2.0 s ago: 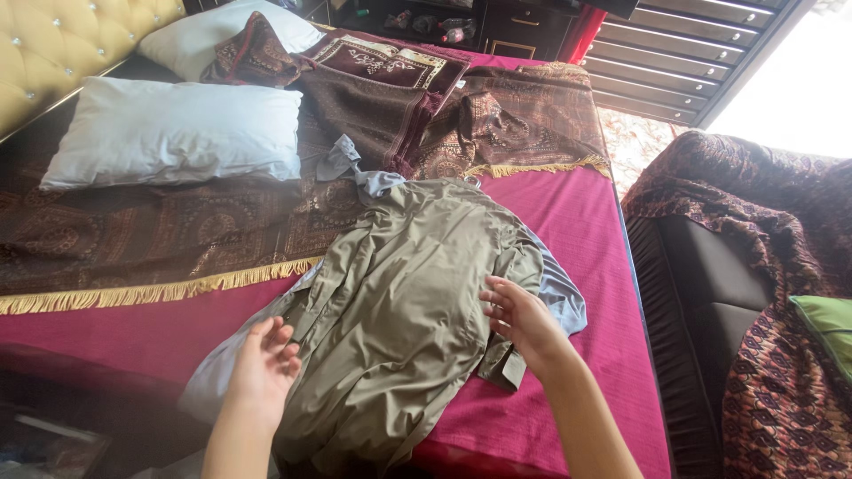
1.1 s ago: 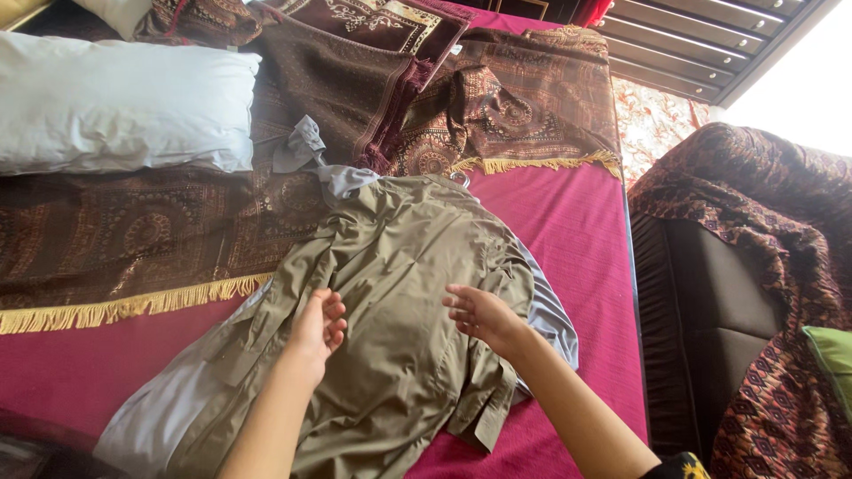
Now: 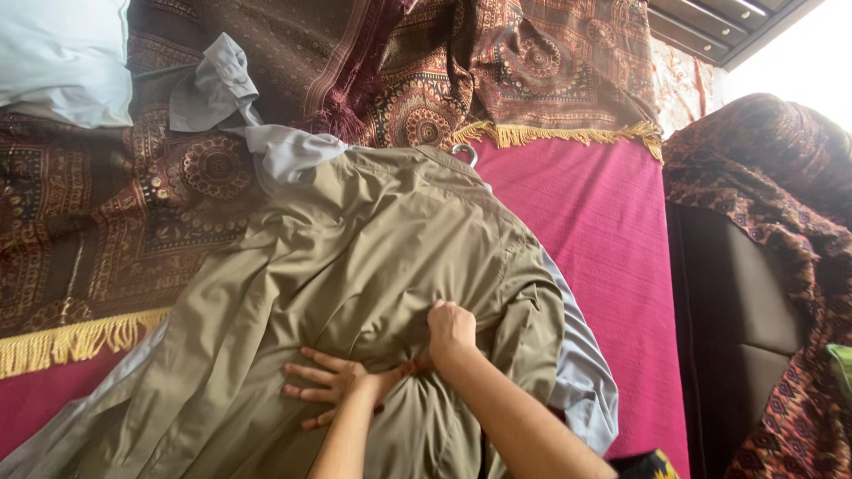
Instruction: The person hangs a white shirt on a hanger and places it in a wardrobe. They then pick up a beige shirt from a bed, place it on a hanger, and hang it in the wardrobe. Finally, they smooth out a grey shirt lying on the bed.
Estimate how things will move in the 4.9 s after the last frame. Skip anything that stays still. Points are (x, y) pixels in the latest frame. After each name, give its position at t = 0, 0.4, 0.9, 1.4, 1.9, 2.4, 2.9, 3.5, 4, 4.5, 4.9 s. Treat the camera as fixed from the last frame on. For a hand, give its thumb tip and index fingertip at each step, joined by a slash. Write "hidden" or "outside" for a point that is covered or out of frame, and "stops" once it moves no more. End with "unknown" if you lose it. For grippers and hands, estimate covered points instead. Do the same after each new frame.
olive-beige shirt: (379, 319) (379, 319) (379, 319) (379, 319) (379, 319) (379, 319) (379, 319) (335, 272) (333, 277) (330, 273) (319, 259)
left hand: (413, 361)/(298, 353) (405, 331)/(292, 352) (368, 298)/(331, 319) (361, 302)/(232, 313) (351, 287)/(222, 315) (341, 276)/(309, 282) (349, 287)/(317, 292) (349, 288)/(302, 278) (348, 291)/(309, 278) (350, 295)/(298, 312) (349, 293)/(284, 329)
right hand: (437, 340)/(444, 316) (412, 369)/(450, 293) (375, 344)/(416, 267) (371, 336)/(416, 261) (361, 339)/(409, 266) (354, 345)/(401, 269) (445, 243)/(481, 217) (490, 232)/(521, 227) (482, 234)/(496, 196) (458, 202)/(484, 173) (409, 214)/(459, 149)

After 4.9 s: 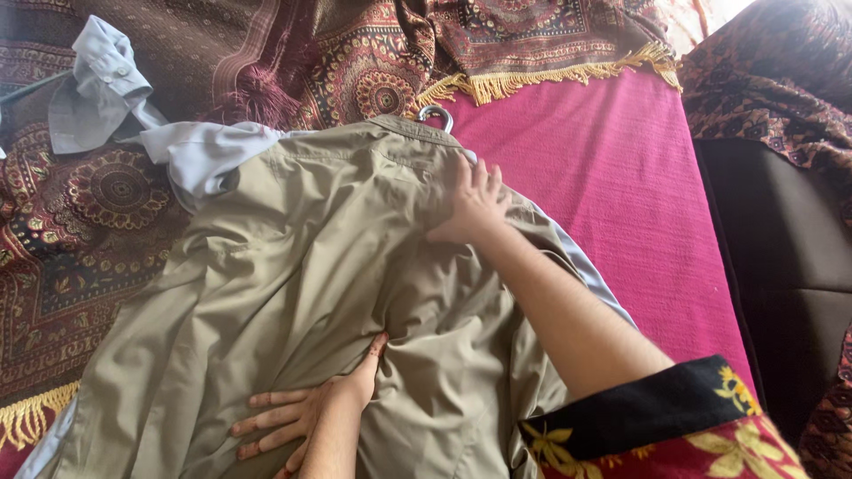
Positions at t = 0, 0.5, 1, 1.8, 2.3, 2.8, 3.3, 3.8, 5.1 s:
olive-beige shirt: (339, 313) (340, 307) (364, 307) (372, 351) (371, 371) (373, 365) (367, 380) (358, 381) outside
grey plastic hanger: (435, 118) (435, 118) (444, 244) (427, 323) (432, 338) (429, 329) (430, 336) (418, 336) (439, 353)
left hand: (381, 344)/(318, 401) (381, 353)/(259, 416) (399, 344)/(274, 427) (404, 389)/(313, 425) (426, 369)/(324, 398) (411, 404)/(268, 454) (397, 348)/(277, 445) (362, 357)/(291, 389) (402, 442)/(391, 401)
right hand: (429, 240)/(467, 158) (438, 254)/(480, 160) (473, 263)/(495, 236) (429, 332)/(438, 299) (431, 341)/(438, 308) (432, 339)/(438, 304) (434, 340)/(440, 305) (429, 336)/(437, 303) (475, 368)/(435, 379)

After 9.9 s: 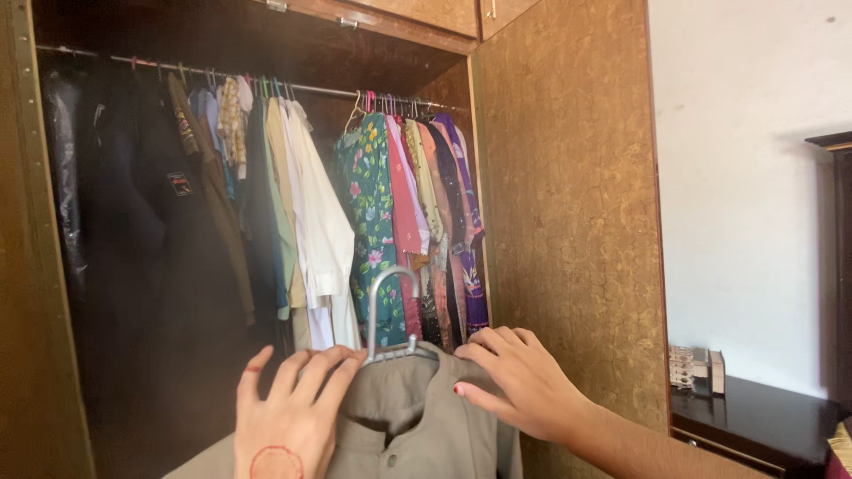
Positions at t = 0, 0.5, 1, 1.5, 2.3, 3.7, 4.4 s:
olive-beige shirt: (406, 439) (421, 442) (415, 439) (405, 445) (421, 456) (439, 443) (431, 478)
grey plastic hanger: (381, 339) (373, 336) (378, 326) (379, 342) (400, 369) (400, 296) (391, 361)
left hand: (324, 390)/(353, 346) (325, 385)/(345, 344) (330, 380)/(351, 340) (314, 401)/(351, 344) (341, 414)/(340, 370) (295, 333)/(292, 325) (304, 386)/(297, 408)
right hand: (462, 385)/(464, 352) (480, 337)/(486, 338) (481, 356)/(487, 348) (452, 400)/(454, 350) (431, 393)/(454, 367) (446, 324)/(450, 293) (441, 380)/(443, 349)

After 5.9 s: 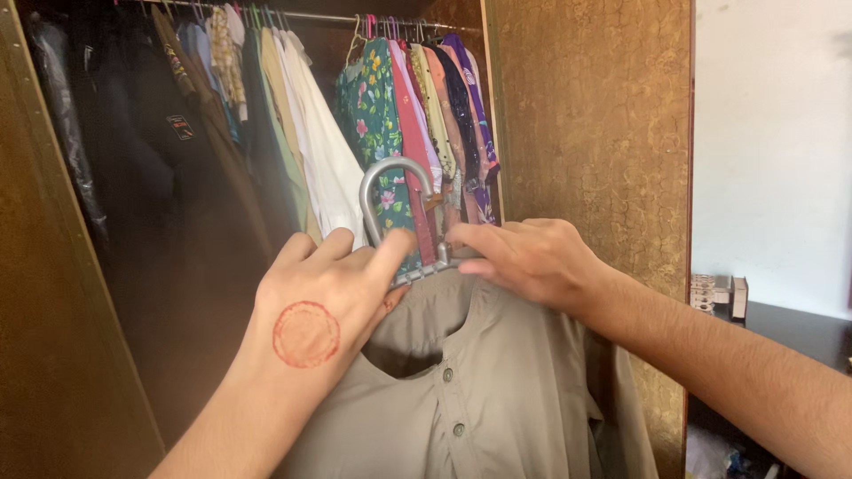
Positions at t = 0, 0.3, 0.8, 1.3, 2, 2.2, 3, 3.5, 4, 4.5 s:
olive-beige shirt: (459, 392) (468, 398) (457, 384) (445, 380) (416, 350) (420, 349) (439, 346) (430, 368) (440, 375) (457, 379)
grey plastic hanger: (394, 259) (389, 276) (389, 266) (388, 249) (359, 247) (363, 237) (378, 249) (396, 269) (402, 266) (419, 246)
left hand: (395, 293)/(386, 260) (391, 305)/(387, 280) (387, 300)/(386, 280) (382, 288)/(381, 265) (349, 271)/(360, 202) (354, 260)/(369, 205) (378, 281)/(375, 260) (382, 298)/(398, 208) (398, 291)/(404, 210) (408, 326)/(359, 253)
right hand: (463, 268)/(460, 234) (467, 242)/(471, 226) (481, 221)/(504, 229) (529, 213)/(535, 248) (537, 301)/(548, 270) (549, 297)/(554, 296) (551, 264)/(553, 272) (492, 295)/(491, 286) (420, 276)/(394, 305) (427, 246)/(438, 267)

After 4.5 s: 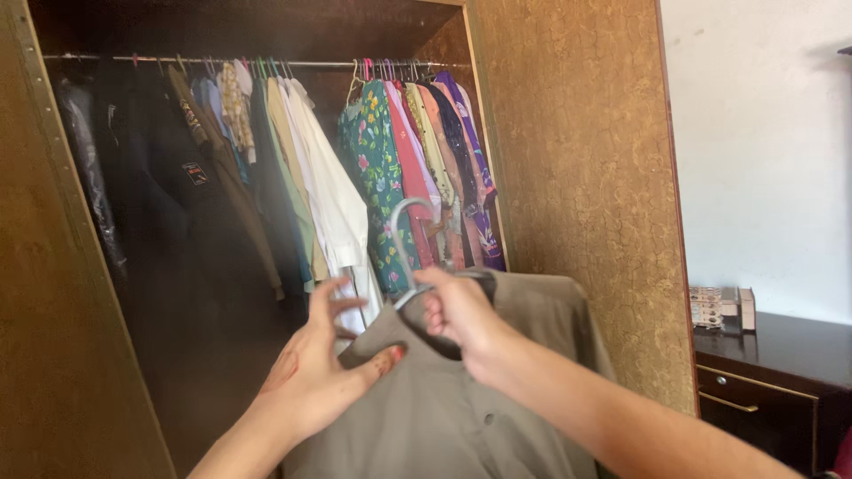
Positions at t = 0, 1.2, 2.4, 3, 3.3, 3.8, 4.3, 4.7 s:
olive-beige shirt: (453, 406) (467, 387) (488, 408) (479, 409) (479, 412) (497, 404) (498, 392) (469, 380)
grey plastic hanger: (411, 273) (479, 252) (446, 267) (429, 284) (432, 282) (449, 258) (463, 248) (432, 240)
left hand: (399, 352)/(353, 282) (318, 307)/(307, 314) (371, 363)/(341, 318) (387, 341)/(378, 328) (358, 358)/(367, 328) (353, 357)/(339, 303) (352, 366)/(341, 339) (364, 334)/(342, 311)
right hand: (419, 273)/(431, 293) (508, 234)/(492, 272) (463, 271)/(446, 281) (439, 283)/(433, 291) (442, 285)/(436, 290) (451, 277)/(452, 270) (472, 271)/(470, 271) (438, 248)/(437, 251)

